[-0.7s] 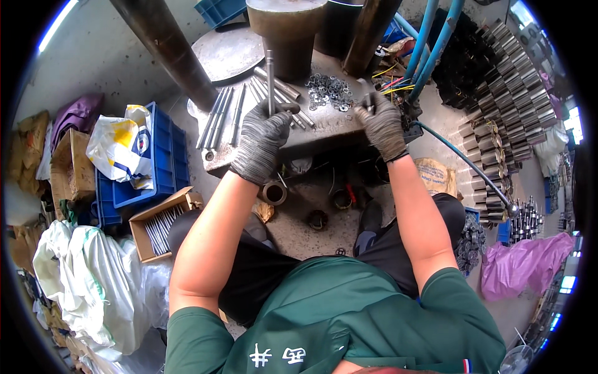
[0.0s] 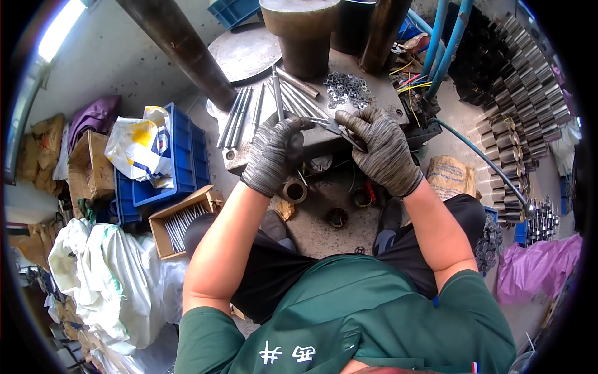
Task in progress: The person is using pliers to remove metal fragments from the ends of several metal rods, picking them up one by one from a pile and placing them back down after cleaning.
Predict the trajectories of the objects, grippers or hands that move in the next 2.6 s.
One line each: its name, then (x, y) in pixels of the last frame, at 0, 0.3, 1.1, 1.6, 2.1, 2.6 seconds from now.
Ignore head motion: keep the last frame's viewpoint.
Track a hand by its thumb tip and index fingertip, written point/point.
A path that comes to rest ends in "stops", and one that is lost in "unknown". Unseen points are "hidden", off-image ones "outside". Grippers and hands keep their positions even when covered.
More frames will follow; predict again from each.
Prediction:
long steel rod: (278, 98) (281, 97) (315, 102) (338, 128) stops
metal pliers: (343, 133) (341, 134) (381, 114) (376, 143) (352, 156) (352, 150)
left hand: (299, 119)/(303, 123) (303, 120)/(300, 124) (302, 122)/(310, 116) (318, 137)/(323, 130) (314, 144)/(329, 130) (316, 131)/(329, 121)
right hand: (359, 144)/(339, 115) (359, 145)/(338, 118) (376, 124)/(373, 98) (379, 157)/(363, 126) (359, 170)/(341, 143) (362, 169)/(344, 140)

